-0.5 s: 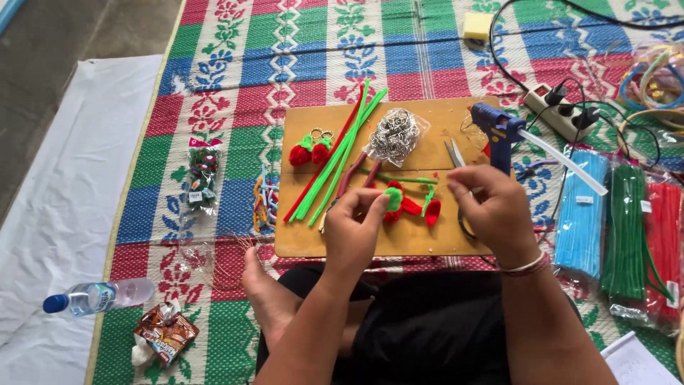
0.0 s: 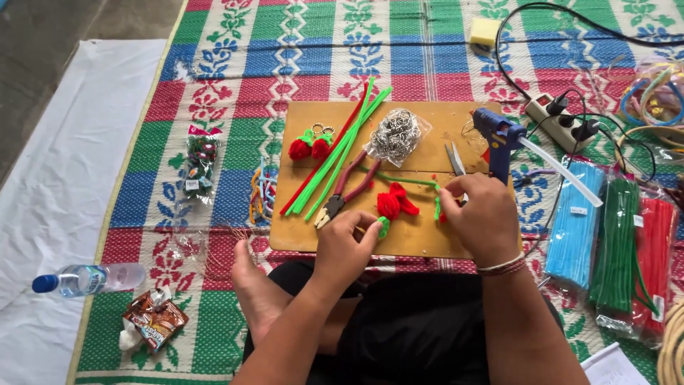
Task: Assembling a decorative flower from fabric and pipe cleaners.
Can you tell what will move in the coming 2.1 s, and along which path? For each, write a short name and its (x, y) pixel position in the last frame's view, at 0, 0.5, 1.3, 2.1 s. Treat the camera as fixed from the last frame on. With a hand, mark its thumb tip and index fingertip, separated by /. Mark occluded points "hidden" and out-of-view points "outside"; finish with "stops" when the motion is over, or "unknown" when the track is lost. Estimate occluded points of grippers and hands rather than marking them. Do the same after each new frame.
short bright green pipe cleaner: (437, 203) (455, 185) (450, 208) (423, 218)
small red petal piece: (446, 208) (456, 200) hidden (458, 195)
left hand: (380, 226)/(378, 224) (376, 222)/(375, 221) (434, 229)/(435, 226) (419, 230)/(421, 228)
right hand: (443, 191)/(446, 191) (459, 175)/(453, 176) (440, 214)/(435, 208) (431, 241)/(421, 218)

